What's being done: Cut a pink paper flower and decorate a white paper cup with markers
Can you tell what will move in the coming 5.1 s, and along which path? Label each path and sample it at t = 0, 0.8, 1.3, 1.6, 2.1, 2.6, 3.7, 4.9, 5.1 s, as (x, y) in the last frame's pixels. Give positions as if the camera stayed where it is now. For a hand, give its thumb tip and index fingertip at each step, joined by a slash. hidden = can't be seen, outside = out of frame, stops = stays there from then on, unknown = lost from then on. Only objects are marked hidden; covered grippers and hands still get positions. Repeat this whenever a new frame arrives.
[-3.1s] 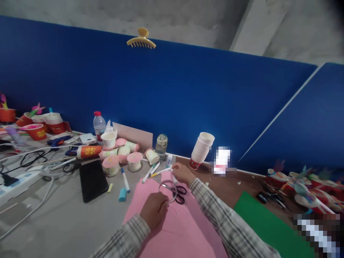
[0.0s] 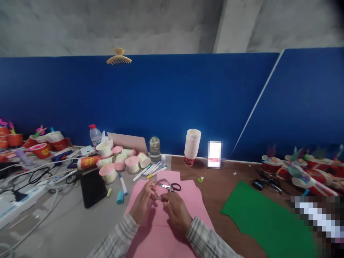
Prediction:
black-handled scissors: (170, 187) (170, 187) (170, 187) (170, 187) (167, 191) (169, 192) (177, 180) (184, 174) (182, 174)
thin tape ring: (163, 189) (163, 189) (163, 189) (162, 187) (161, 175) (182, 162) (179, 168) stops
left hand: (148, 189)/(156, 182) (140, 186)/(170, 189) (153, 191)/(154, 180) (159, 199)/(160, 197) (159, 182)/(160, 181) (181, 166)/(182, 167) (157, 194)/(155, 189) (163, 189)/(161, 189) (149, 184)/(150, 184)
right hand: (166, 201)/(159, 199) (155, 191)/(150, 196) (176, 187)/(174, 190) (166, 198)/(162, 198) (170, 194)/(169, 190) (168, 194)/(168, 191) (177, 182)/(177, 178) (185, 179)/(184, 172) (184, 180)/(183, 173)

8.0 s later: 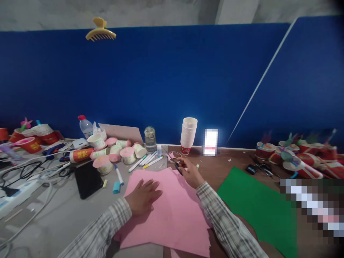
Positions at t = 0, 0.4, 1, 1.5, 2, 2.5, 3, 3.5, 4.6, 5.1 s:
black-handled scissors: (176, 164) (169, 175) (166, 178) (164, 182) (164, 181) (163, 181) (166, 184) (164, 181) (166, 179) (166, 177)
thin tape ring: (175, 156) (175, 156) (175, 156) (175, 156) (175, 156) (175, 156) (175, 156) (173, 142) (158, 214) (156, 211)
left hand: (153, 209)/(162, 192) (160, 202)/(161, 184) (165, 215)/(170, 194) (158, 210)/(167, 200) (158, 168)/(161, 172) (130, 174)/(136, 166) (167, 167)/(170, 166) (173, 145)/(175, 148) (151, 226)/(158, 201) (154, 193)/(159, 182)
right hand: (180, 168)/(175, 159) (172, 176)/(167, 170) (170, 181)/(164, 174) (168, 185)/(163, 182) (167, 185)/(165, 182) (167, 184)/(164, 182) (166, 184)/(164, 181) (166, 184)/(163, 181) (168, 183)/(166, 179) (155, 237)/(149, 200)

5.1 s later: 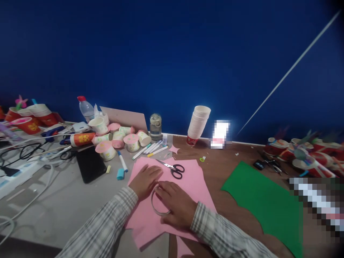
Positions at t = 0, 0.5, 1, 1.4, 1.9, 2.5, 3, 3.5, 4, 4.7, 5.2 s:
thin tape ring: (161, 200) (173, 207) (174, 202) (172, 198) (172, 197) stops
left hand: (158, 181)/(164, 171) (158, 182)/(165, 172) (159, 179)/(167, 173) (160, 174)/(166, 168) (156, 207)/(166, 176) unknown
right hand: (161, 224)/(154, 189) (173, 226)/(166, 196) (174, 221)/(168, 190) (172, 216)/(168, 186) (172, 217)/(168, 186) (174, 214)/(169, 185) (171, 214)/(168, 185) (171, 213)/(168, 186) (171, 213)/(168, 186) (172, 214)/(168, 186) (173, 211)/(170, 183)

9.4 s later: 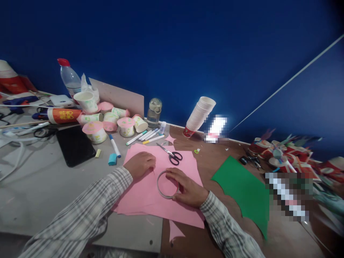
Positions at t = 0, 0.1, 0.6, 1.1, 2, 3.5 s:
white marker with yellow cap: (153, 139) (153, 139) (153, 139) (153, 139) (153, 139) (176, 150)
left hand: (154, 168)/(154, 169) (154, 168)/(154, 168) (162, 186)/(169, 173) (165, 195)/(171, 173) (167, 192)/(174, 179) (168, 188)/(173, 179)
right hand: (171, 198)/(166, 175) (171, 198)/(166, 175) (172, 196)/(167, 169) (172, 196)/(169, 166) (164, 150)/(158, 146) (183, 153)/(181, 152)

